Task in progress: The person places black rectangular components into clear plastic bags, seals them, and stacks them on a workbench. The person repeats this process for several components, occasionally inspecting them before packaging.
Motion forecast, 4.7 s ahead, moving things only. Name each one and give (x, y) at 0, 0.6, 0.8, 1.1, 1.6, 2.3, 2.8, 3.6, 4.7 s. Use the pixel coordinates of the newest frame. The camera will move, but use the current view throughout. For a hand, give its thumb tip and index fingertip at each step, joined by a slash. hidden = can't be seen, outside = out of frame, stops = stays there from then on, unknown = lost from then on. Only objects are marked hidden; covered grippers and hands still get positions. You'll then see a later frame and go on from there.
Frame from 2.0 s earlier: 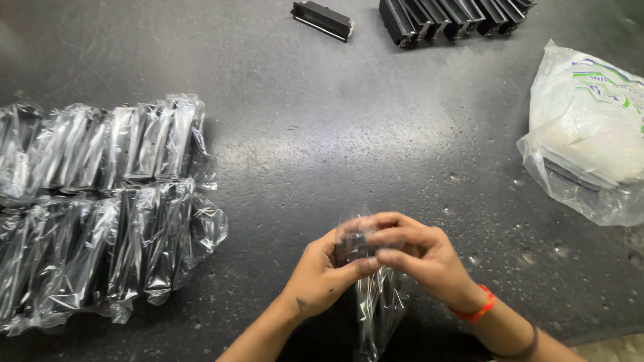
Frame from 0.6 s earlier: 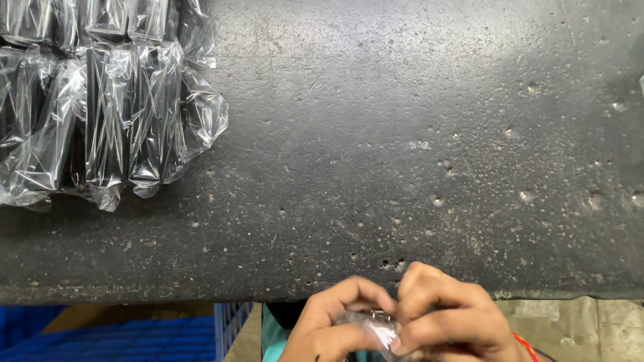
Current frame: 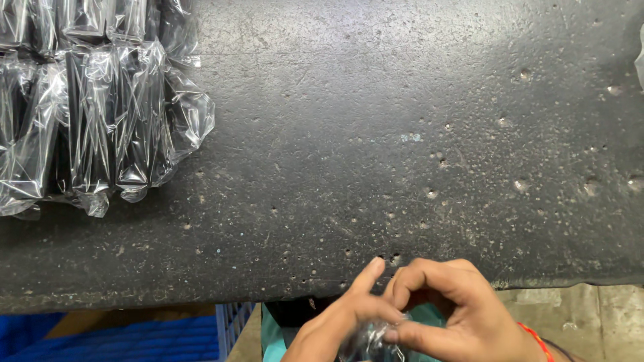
black component in clear plastic bag: (372, 344) (374, 344) (380, 344) (376, 344) (368, 342) (378, 348) (350, 356) (356, 352) (34, 75)
left hand: (382, 353)/(393, 319) (287, 320)/(331, 321) (345, 337)/(353, 309) (349, 346)/(349, 312) (342, 326)/(344, 310) (363, 343)/(355, 310) (352, 342)/(346, 321) (346, 323)/(349, 311) (30, 132)/outside
right hand: (393, 332)/(399, 315) (381, 328)/(384, 314) (381, 327)/(385, 315) (377, 323)/(382, 311) (373, 316)/(377, 308) (373, 330)/(373, 318) (372, 360)/(360, 334) (365, 340)/(364, 330) (433, 180)/(432, 167)

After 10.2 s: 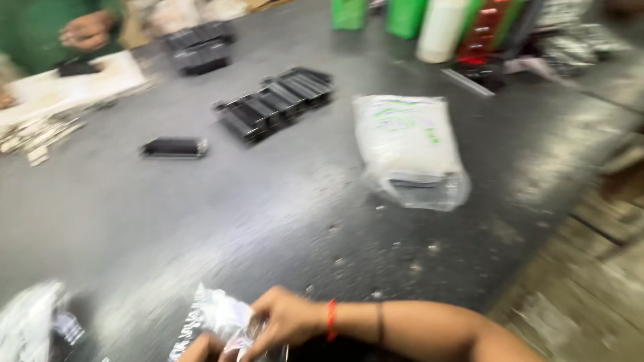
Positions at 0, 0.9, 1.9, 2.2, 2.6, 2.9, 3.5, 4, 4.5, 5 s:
clear plastic bag: (219, 324) outside outside outside (158, 359) (179, 360) outside outside (147, 331) (187, 313)
left hand: (230, 346)/(226, 351) (226, 337)/(225, 321) (273, 336)/(272, 309) (307, 338)/(306, 313) (283, 333)/(278, 309) (293, 329)/(290, 310) (240, 334)/(240, 312) (288, 332)/(288, 308) (294, 334)/(286, 299) (309, 310)/(306, 298)
right hand: (249, 357)/(240, 334) (271, 361)/(241, 352) (247, 345)/(222, 321) (237, 333)/(209, 313) (208, 343)/(189, 303) (214, 306)/(207, 288) outside/(218, 338) outside (245, 199)/(242, 183) (213, 148)/(221, 135)

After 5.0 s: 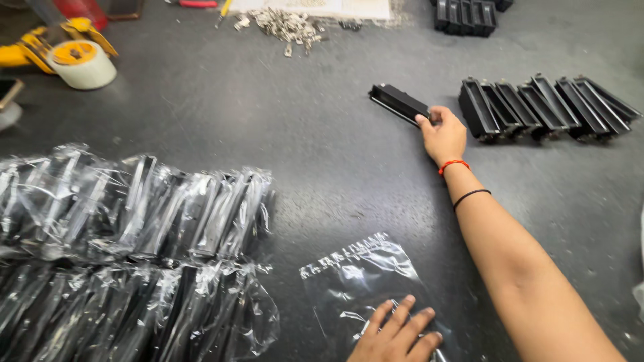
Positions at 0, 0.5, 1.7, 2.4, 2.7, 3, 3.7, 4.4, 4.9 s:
clear plastic bag: (367, 302) (364, 303) outside stops
black rectangular component with metal clips: (402, 105) (423, 181) (421, 311) (460, 347) (459, 336) (449, 325) (447, 332) outside outside
left hand: (430, 353)/(431, 337) (409, 346)/(421, 321) (364, 319)/(372, 295) (390, 339)/(395, 314) (378, 312)/(389, 309) (344, 294)/(376, 288) (376, 314)/(376, 276) outside/(398, 322) outside/(413, 338)
right hand: (419, 119)/(434, 110) (454, 185)/(461, 180) (638, 309)/(505, 267) (482, 302)/(456, 299) (497, 302)/(462, 306) (504, 299)/(461, 301) (491, 304)/(452, 287) outside/(438, 327) outside/(451, 338)

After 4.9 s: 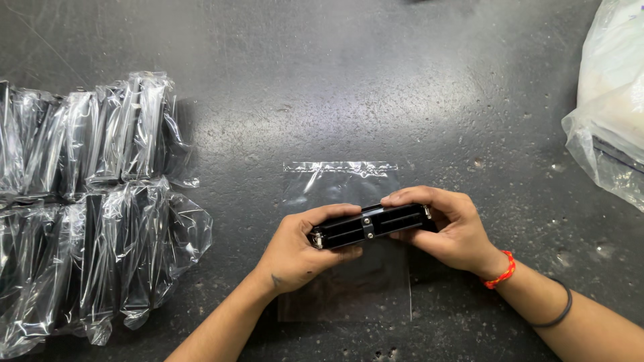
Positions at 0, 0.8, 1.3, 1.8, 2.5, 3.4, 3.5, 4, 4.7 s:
black rectangular component with metal clips: (369, 224) (370, 220) (370, 221) (373, 217) (368, 220) (366, 218) (368, 213) (375, 213) (365, 199)
left hand: (358, 254)/(360, 213) (350, 233)/(359, 224) (352, 236)/(358, 218) (351, 254)/(358, 210) (327, 230)/(339, 202) (317, 241)/(335, 203) (321, 243)/(334, 204) (339, 266)/(347, 226) (337, 245)/(340, 193)
right hand: (400, 232)/(394, 205) (400, 231)/(394, 198) (400, 231)/(394, 198) (408, 213)/(399, 188) (411, 240)/(421, 196) (405, 235)/(410, 200) (405, 228)/(406, 194) (415, 212)/(402, 168) (426, 183)/(409, 154)

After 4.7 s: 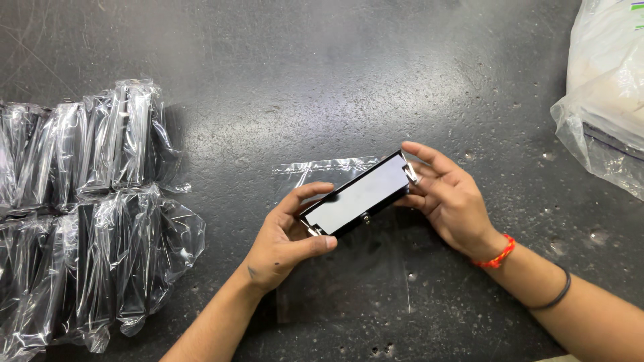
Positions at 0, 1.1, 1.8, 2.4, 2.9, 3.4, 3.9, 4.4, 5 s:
black rectangular component with metal clips: (358, 196) (366, 203) (369, 201) (364, 201) (360, 202) (362, 193) (311, 219) (339, 243) (322, 233)
left hand: (331, 244)/(333, 192) (340, 233)/(346, 198) (345, 233)/(348, 196) (335, 223)/(343, 195) (335, 228)/(335, 187) (326, 212)/(327, 184) (252, 187)/(324, 176) (327, 206)/(348, 205) (311, 195)/(333, 193)
right hand: (418, 178)/(401, 150) (406, 175)/(392, 157) (388, 174)/(392, 145) (413, 165)/(397, 154) (396, 183)/(394, 153) (395, 206)/(392, 179) (356, 264)/(340, 240) (342, 278)/(355, 185) (342, 334)/(324, 242)

